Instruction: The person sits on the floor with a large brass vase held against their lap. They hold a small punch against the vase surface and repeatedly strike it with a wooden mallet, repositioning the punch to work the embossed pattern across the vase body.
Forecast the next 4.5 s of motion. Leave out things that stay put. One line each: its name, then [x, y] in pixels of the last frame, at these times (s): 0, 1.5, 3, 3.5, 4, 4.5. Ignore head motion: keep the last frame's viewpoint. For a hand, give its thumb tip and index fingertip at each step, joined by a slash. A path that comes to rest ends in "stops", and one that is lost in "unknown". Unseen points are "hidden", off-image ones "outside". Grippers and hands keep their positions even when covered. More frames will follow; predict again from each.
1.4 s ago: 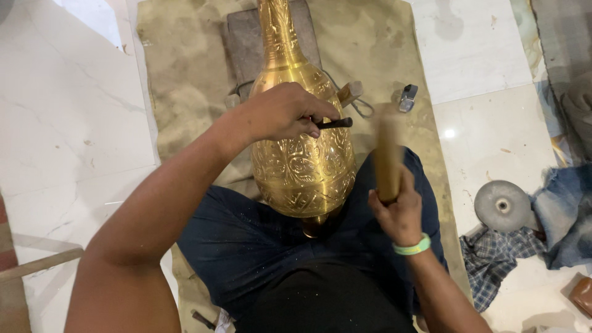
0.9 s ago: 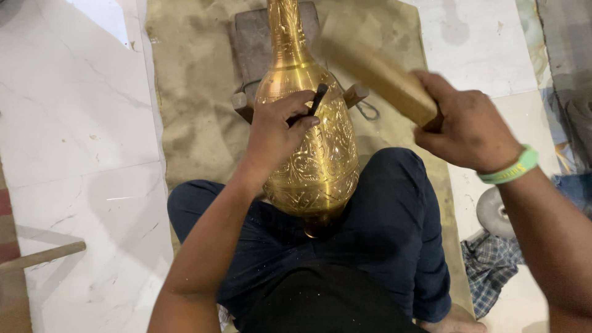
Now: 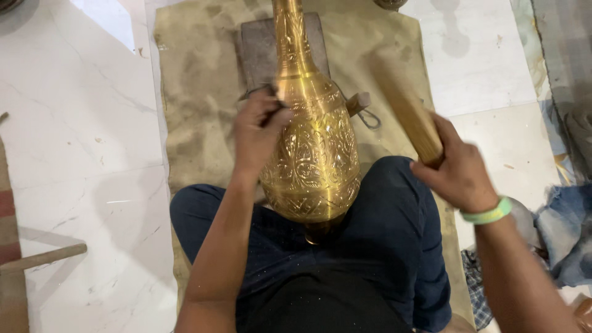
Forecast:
small dark metal punch: [271, 104] [253, 150] [325, 161] [331, 163] [322, 164] [326, 162]
wooden stick mallet: [412, 118] [438, 228] [414, 183] [420, 167] [375, 160] [429, 138]
left hand: [292, 104]/[284, 82] [258, 137]/[267, 128] [324, 173]/[331, 150] [324, 173]/[336, 150] [325, 177]/[327, 154] [323, 174]/[331, 150]
right hand: [413, 162]/[428, 106] [362, 117]/[328, 115] [385, 210]/[402, 198] [397, 197]/[415, 158] [403, 192]/[398, 150] [404, 180]/[422, 138]

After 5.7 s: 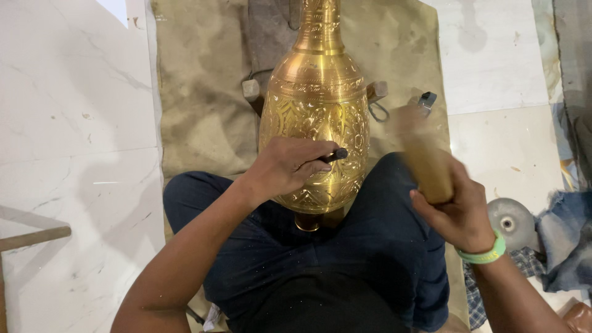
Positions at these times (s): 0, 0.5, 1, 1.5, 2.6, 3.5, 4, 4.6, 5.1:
small dark metal punch: [331, 156] [332, 156] [330, 157] [329, 157] [299, 135] [292, 155] [290, 157] [293, 153] [296, 149]
wooden stick mallet: [426, 165] [427, 170] [400, 173] [403, 177] [403, 141] [391, 133] [412, 141] [380, 131] [423, 137]
left hand: [328, 168]/[335, 146] [330, 169]/[337, 145] [329, 168]/[337, 147] [328, 169]/[335, 146] [316, 139]/[296, 124] [313, 140]/[295, 128] [311, 140]/[297, 132] [314, 141]/[302, 134] [317, 139]/[302, 131]
right hand: [415, 195]/[431, 155] [417, 199]/[429, 161] [418, 203]/[429, 165] [417, 204]/[437, 168] [409, 171]/[431, 131] [423, 139]/[400, 104] [414, 150]/[392, 97] [422, 141]/[401, 100] [423, 139]/[406, 109]

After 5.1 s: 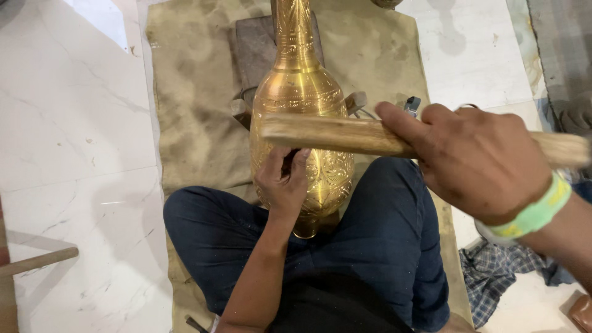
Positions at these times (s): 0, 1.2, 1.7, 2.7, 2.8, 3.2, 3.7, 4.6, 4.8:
small dark metal punch: [290, 159] [298, 137] [298, 139] [302, 137] [302, 139] [305, 139] [305, 137] [299, 143] [296, 142]
wooden stick mallet: [407, 140] [371, 103] [362, 106] [374, 115] [396, 131] [385, 129] [409, 131] [377, 97] [374, 114]
left hand: [309, 148]/[294, 141] [309, 145]/[293, 128] [310, 147]/[296, 130] [312, 145]/[299, 129] [314, 146]/[300, 130] [315, 144]/[302, 132] [313, 143]/[303, 129] [311, 149]/[296, 134] [308, 148]/[290, 133]
right hand: [407, 142]/[389, 114] [408, 136]/[390, 87] [415, 135]/[392, 93] [403, 155]/[384, 98] [417, 154]/[393, 104] [423, 153]/[395, 100] [427, 151]/[397, 103] [411, 135]/[403, 76] [405, 143]/[392, 89]

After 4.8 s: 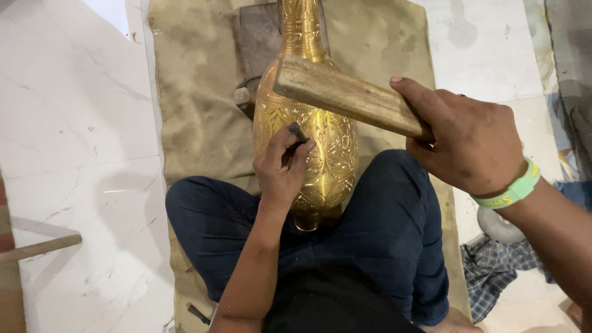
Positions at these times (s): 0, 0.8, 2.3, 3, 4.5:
small dark metal punch: [299, 134] [305, 133] [297, 134] [307, 130] [323, 121]
wooden stick mallet: [379, 107] [382, 114] [400, 123] [415, 132] [410, 142]
left hand: [311, 141]/[292, 125] [316, 144]/[303, 126] [309, 140]/[289, 121] [317, 141]/[302, 121] [322, 140]/[328, 107]
right hand: [410, 138]/[398, 81] [418, 157]/[401, 96] [408, 141]/[384, 86] [425, 151]/[410, 98] [392, 181]/[413, 155]

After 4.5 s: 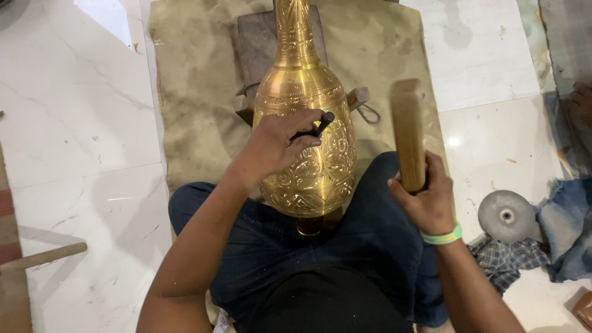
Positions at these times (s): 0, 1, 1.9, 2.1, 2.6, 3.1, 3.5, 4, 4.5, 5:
wooden stick mallet: [409, 143] [390, 120] [396, 116] [396, 120] [405, 119] [417, 123] [426, 124] [408, 102] [390, 125] [407, 118]
left hand: [321, 144]/[326, 111] [316, 141]/[313, 113] [320, 139]/[315, 112] [322, 139]/[315, 112] [324, 139]/[318, 112] [324, 140]/[321, 115] [324, 142]/[323, 117] [321, 139]/[312, 117] [321, 137]/[315, 111] [324, 138]/[322, 112]
right hand: [392, 183]/[413, 157] [411, 155]/[415, 114] [417, 155]/[420, 100] [420, 160]/[418, 106] [416, 163]/[422, 109] [411, 162]/[427, 108] [412, 163]/[430, 109] [421, 150]/[424, 92] [428, 161]/[412, 108] [408, 155]/[424, 101]

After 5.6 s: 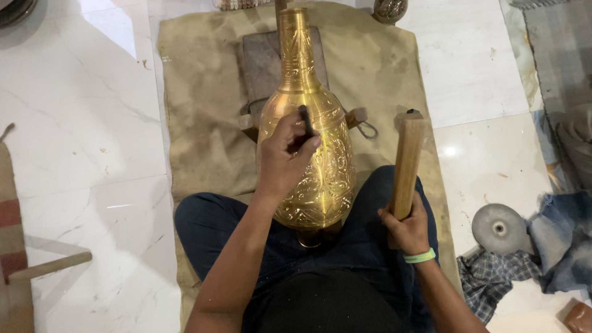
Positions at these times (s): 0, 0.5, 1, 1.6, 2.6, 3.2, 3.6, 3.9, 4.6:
small dark metal punch: [306, 122] [338, 120] [336, 123] [333, 120] [334, 115] [333, 113] [332, 113] stops
wooden stick mallet: [406, 173] [397, 112] [374, 113] [375, 112] [378, 99] [380, 87] [379, 96] [379, 99] [373, 74]
left hand: [317, 141]/[307, 116] [339, 138]/[340, 109] [335, 138]/[341, 109] [334, 137]/[335, 110] [334, 134]/[335, 107] [333, 131]/[332, 105] [334, 132]/[331, 105] [333, 129]/[329, 100] [332, 128]/[327, 100]
right hand: [377, 209]/[391, 196] [402, 161]/[418, 124] [406, 157]/[396, 111] [407, 158]/[398, 107] [405, 150]/[397, 97] [404, 144]/[403, 86] [410, 144]/[397, 90] [416, 133]/[403, 86] [394, 128]/[400, 65]

